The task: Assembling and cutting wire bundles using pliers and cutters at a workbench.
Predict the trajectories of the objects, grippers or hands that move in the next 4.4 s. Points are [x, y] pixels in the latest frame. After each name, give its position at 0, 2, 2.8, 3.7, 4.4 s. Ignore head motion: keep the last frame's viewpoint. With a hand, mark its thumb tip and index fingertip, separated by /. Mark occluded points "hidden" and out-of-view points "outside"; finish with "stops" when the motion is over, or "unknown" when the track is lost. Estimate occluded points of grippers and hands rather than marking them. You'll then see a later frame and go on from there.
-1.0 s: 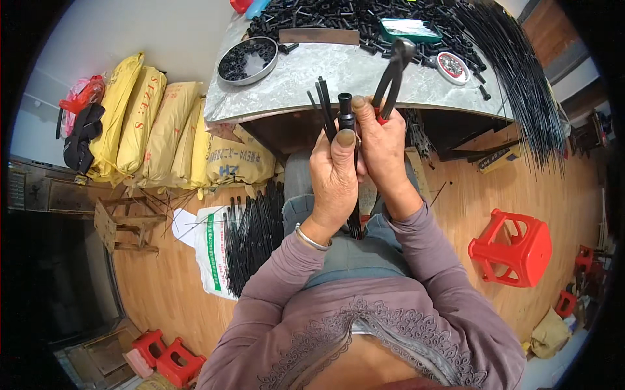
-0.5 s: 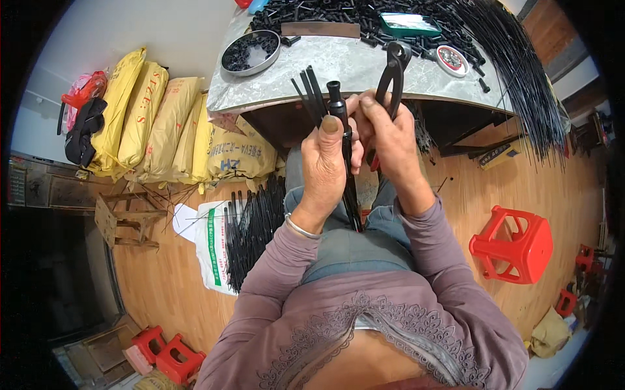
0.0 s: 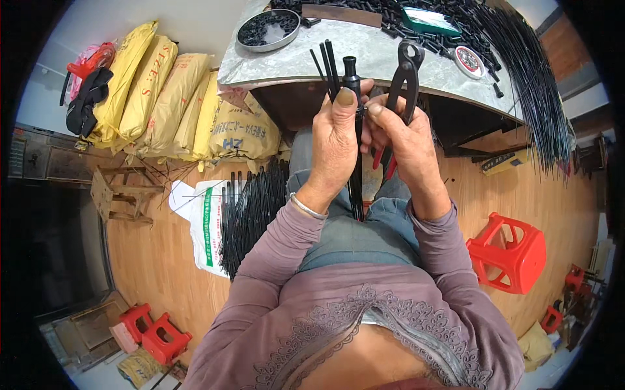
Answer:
red-handled pincer pliers: [399, 105] [420, 169] [412, 155] [425, 160] [414, 61]
bundle of black umbrella ribs: [350, 135] [362, 129] [357, 129] [365, 132] [310, 43]
left hand: [345, 92]/[369, 90] [358, 82]/[393, 122] [343, 77]/[381, 117] [359, 82]/[392, 123] [327, 20]/[325, 41]
right hand: [376, 105]/[366, 109] [411, 175]/[402, 178] [389, 158]/[398, 166] [404, 164]/[407, 170] [390, 62]/[410, 55]

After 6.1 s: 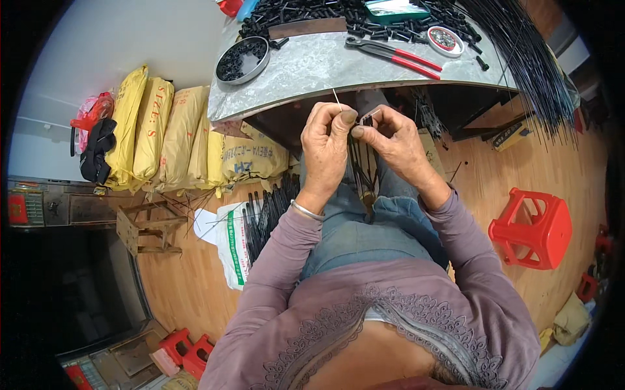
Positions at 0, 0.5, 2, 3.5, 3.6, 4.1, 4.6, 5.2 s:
bundle of black umbrella ribs: [364, 164] [366, 166] [342, 154] [352, 148] [350, 146] [336, 128] [338, 135] [346, 139]
small black plastic hub cap: hidden hidden hidden hidden hidden hidden [265, 52] [291, 54]
left hand: [352, 113]/[350, 116] [367, 117]/[361, 126] [323, 106]/[338, 92] [303, 79]/[296, 57] [268, 61]/[268, 53] [264, 59]/[262, 51] [265, 55]/[260, 50] [287, 47]/[294, 42]
right hand: [358, 133]/[369, 132] [374, 120]/[366, 134] [362, 136]/[364, 144] [354, 135]/[353, 129] [351, 137]/[352, 131] [334, 111]/[334, 114] [334, 112]/[335, 118] [340, 111]/[338, 116]

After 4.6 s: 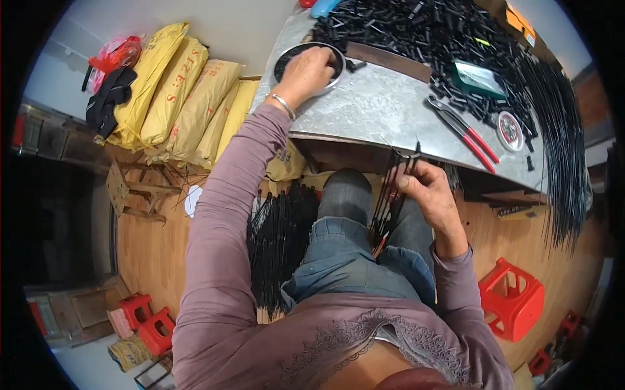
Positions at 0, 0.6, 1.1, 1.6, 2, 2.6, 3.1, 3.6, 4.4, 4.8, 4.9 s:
bundle of black umbrella ribs: [393, 202] [398, 207] [403, 210] [404, 211] [405, 211] [406, 212] [407, 213] [406, 215] [409, 219] [406, 222] [407, 225]
small black plastic hub cap: [332, 64] [374, 93] [411, 148] [410, 148] [413, 149] [412, 147] [416, 148] [418, 148] [422, 156] [419, 166] [419, 170]
left hand: [331, 68]/[328, 61] [376, 85]/[381, 79] [405, 139]/[421, 140] [403, 139]/[414, 138] [407, 142]/[416, 141] [412, 136]/[412, 133] [419, 140]/[417, 137] [421, 157]/[419, 138] [423, 162]/[422, 144] [416, 172]/[422, 155] [415, 172]/[423, 157]
right hand: [399, 179]/[393, 181] [405, 180]/[396, 178] [404, 182]/[400, 186] [404, 182]/[401, 187] [403, 181]/[400, 189] [405, 180]/[399, 184] [405, 180]/[401, 185] [406, 175]/[398, 179] [411, 183]/[406, 190] [406, 189]/[408, 195] [407, 194]/[408, 198]

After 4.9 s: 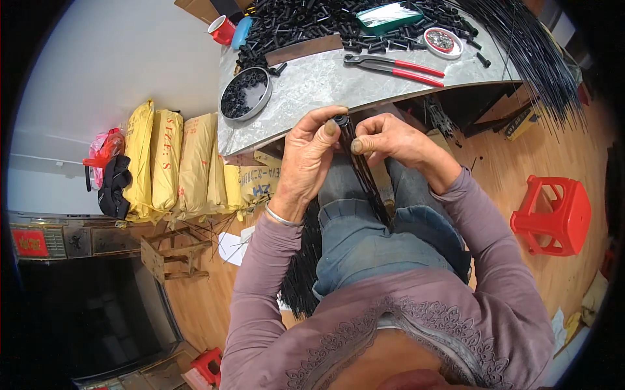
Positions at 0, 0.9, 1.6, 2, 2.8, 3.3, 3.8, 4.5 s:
red-handled pincer pliers: [394, 67] [394, 67] [394, 67] [394, 67] [394, 67] [394, 67] [403, 60] [401, 49]
bundle of black umbrella ribs: [363, 174] [357, 178] [355, 186] [356, 195] [346, 208] [349, 197] [320, 222] [327, 208]
small black plastic hub cap: [340, 120] [324, 114] [316, 131] [318, 144] [306, 155] [312, 153] [307, 156] [300, 160]
left hand: [333, 124]/[341, 109] [339, 114]/[327, 110] [329, 134]/[325, 128] [344, 152]/[339, 148] [271, 151]/[324, 146] [275, 150]/[324, 164] [287, 165]/[319, 162] [305, 146]/[323, 147]
right hand: [349, 147]/[361, 151] [335, 141]/[354, 146] [340, 147]/[350, 155] [343, 161]/[353, 168] [317, 151]/[324, 141] [330, 147]/[342, 165] [418, 64]/[422, 59] [413, 55]/[412, 59]

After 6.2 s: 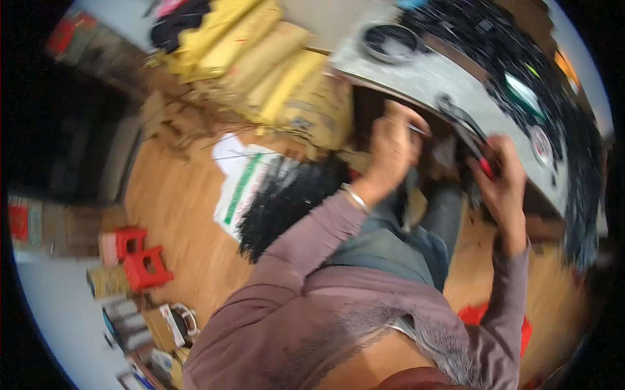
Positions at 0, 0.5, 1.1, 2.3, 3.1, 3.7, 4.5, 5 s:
red-handled pincer pliers: [475, 146] [476, 161] [454, 198] [467, 183] [461, 202] [465, 194] [478, 193] [550, 150]
bundle of black umbrella ribs: [402, 175] [412, 188] [412, 186] [407, 194] [417, 189] [421, 190] [428, 191] [432, 182]
small black plastic hub cap: hidden [416, 131] hidden hidden [428, 150] [432, 152] [425, 150] [428, 149]
left hand: [402, 110]/[424, 132] [399, 106]/[429, 136] [426, 109]/[436, 143] [425, 115]/[435, 137] [425, 120]/[440, 155] [425, 119]/[441, 160] [422, 123]/[435, 161] [427, 117]/[439, 153]
right hand: [478, 165]/[491, 150] [484, 178]/[494, 165] [454, 224]/[456, 209] [470, 192]/[470, 172] [461, 230]/[459, 233] [460, 215]/[448, 219] [480, 212]/[481, 212] [546, 152]/[547, 152]

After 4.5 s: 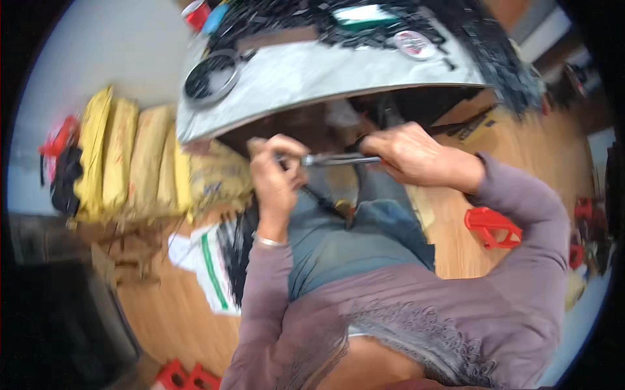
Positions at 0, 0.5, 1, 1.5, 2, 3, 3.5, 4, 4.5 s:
red-handled pincer pliers: [359, 158] [420, 39] [406, 27] [403, 29] [306, 98] [309, 126] [301, 129] [310, 117] [311, 127]
bundle of black umbrella ribs: [314, 193] [316, 178] [325, 184] [322, 192] [304, 195] [304, 199] [300, 203] [310, 199] [306, 201]
left hand: [258, 142]/[303, 158] [262, 130]/[303, 147] [267, 130]/[305, 150] [283, 133]/[322, 141] [255, 141]/[296, 136] [236, 161]/[281, 130] [241, 165]/[281, 138] [257, 171]/[291, 142] [247, 166]/[280, 133]
right hand: [386, 161]/[387, 162] [421, 43]/[423, 41] [417, 35]/[415, 33] [392, 34]/[399, 45] [296, 120]/[292, 119] [289, 141]/[286, 149] [281, 146]/[282, 156] [289, 133]/[293, 134] [293, 144]/[292, 151]

